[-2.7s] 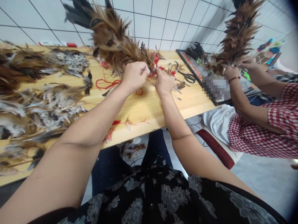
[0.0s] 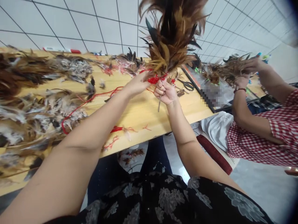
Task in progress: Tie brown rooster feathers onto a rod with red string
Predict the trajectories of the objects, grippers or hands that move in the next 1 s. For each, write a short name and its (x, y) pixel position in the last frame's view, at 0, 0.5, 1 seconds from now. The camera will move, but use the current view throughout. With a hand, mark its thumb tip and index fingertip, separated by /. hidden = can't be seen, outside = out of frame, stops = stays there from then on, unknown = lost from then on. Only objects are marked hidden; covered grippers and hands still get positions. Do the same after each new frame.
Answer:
brown feather duster on a rod: (171, 37) (175, 46) (175, 49)
red tying string: (95, 96) (101, 95) (105, 94)
left hand: (152, 83)/(158, 77) (155, 83)/(154, 87) (155, 88)/(155, 91)
right hand: (159, 76)/(162, 85) (165, 72)/(163, 83) (172, 69)/(166, 79)

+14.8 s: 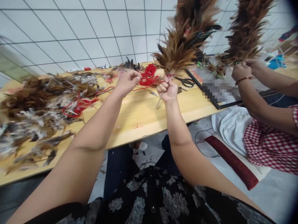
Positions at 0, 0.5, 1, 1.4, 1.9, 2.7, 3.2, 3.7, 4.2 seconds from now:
brown feather duster on a rod: (184, 39) (131, 49) (166, 38) (154, 45) (137, 42) (132, 36) (125, 25) (145, 33) (150, 35)
red tying string: (140, 88) (144, 92) (143, 92) (141, 97) (115, 94) (112, 93) (114, 94) (137, 97) (114, 94)
small tuft of dark brown feathers: (180, 90) (177, 90) (159, 80) (135, 66) (141, 71) (138, 69) hidden hidden hidden
left hand: (140, 77)/(140, 78) (172, 91)/(170, 89) (152, 72)/(143, 74) (145, 71)/(138, 77) (148, 77)/(141, 80) (143, 78)/(139, 80) (145, 81)/(140, 85) (139, 77)/(134, 74) (147, 86)/(148, 90)
right hand: (166, 71)/(167, 82) (142, 81)/(150, 91) (159, 70)/(159, 81) (156, 75)/(154, 83) (144, 85)/(146, 85) (144, 71)/(146, 84) (145, 81)/(147, 86) (149, 73)/(150, 83) (157, 73)/(155, 82)

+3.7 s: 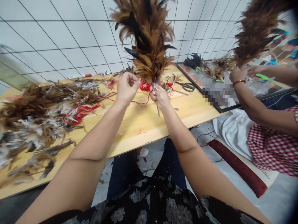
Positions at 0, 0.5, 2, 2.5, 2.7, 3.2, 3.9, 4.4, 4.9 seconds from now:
brown feather duster on a rod: (148, 42) (153, 44) (87, 103) (106, 54) (184, 47) (177, 43) (171, 48) (174, 52) (163, 55)
red tying string: (139, 103) (116, 101) hidden (22, 70) (98, 77) (127, 97) (123, 98) (126, 98) (126, 99)
left hand: (141, 83)/(136, 81) (149, 92)/(150, 96) unknown
right hand: (151, 80)/(152, 89) (159, 79)/(157, 88) (145, 98)/(147, 101) (156, 85)/(160, 93) (169, 75)/(170, 84) (166, 83)/(169, 85) (164, 76)/(165, 87) (174, 76)/(167, 84) (169, 80)/(166, 85)

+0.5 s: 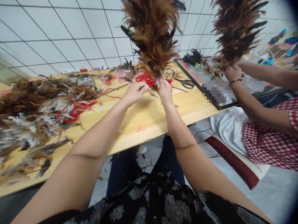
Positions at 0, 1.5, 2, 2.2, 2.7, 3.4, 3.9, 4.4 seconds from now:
brown feather duster on a rod: (153, 37) (83, 99) (103, 46) (185, 42) (178, 37) (172, 42) (175, 47) (164, 49)
red tying string: (114, 97) hidden (8, 61) (94, 71) (126, 93) (121, 95) (125, 95) (125, 96)
right hand: (158, 76)/(157, 84) (144, 95)/(146, 98) (155, 82)/(160, 90) (169, 71)/(170, 81) (166, 80)/(169, 82) (164, 72)/(165, 83) (174, 72)/(167, 80) (169, 77)/(166, 82)

